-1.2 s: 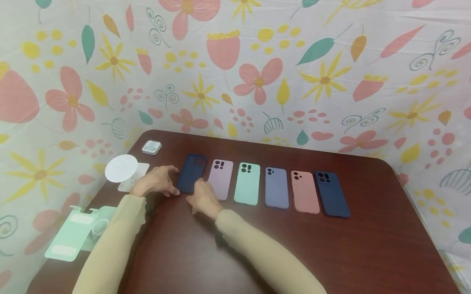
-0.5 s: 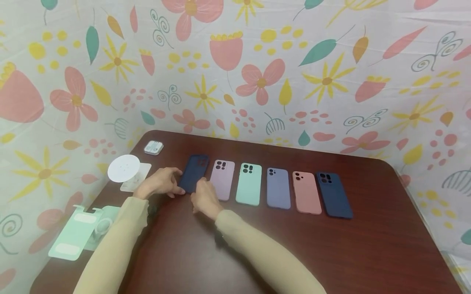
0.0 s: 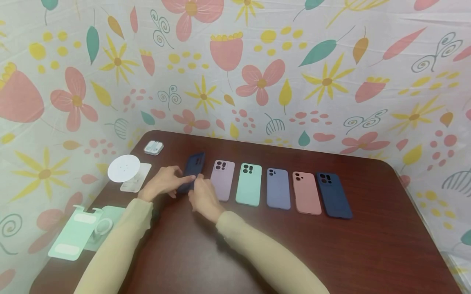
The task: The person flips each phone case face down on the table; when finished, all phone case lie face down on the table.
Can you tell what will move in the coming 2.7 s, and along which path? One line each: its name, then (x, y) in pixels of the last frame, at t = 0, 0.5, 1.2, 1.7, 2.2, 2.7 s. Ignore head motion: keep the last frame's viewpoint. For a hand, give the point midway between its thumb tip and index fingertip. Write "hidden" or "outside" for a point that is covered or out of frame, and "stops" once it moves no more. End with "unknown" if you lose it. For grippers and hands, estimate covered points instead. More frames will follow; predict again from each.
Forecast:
left hand: (196, 177) (198, 177) (197, 175) (188, 171) (186, 175) (188, 179)
right hand: (203, 185) (200, 183) (196, 192) (196, 195) (199, 198) (201, 199)

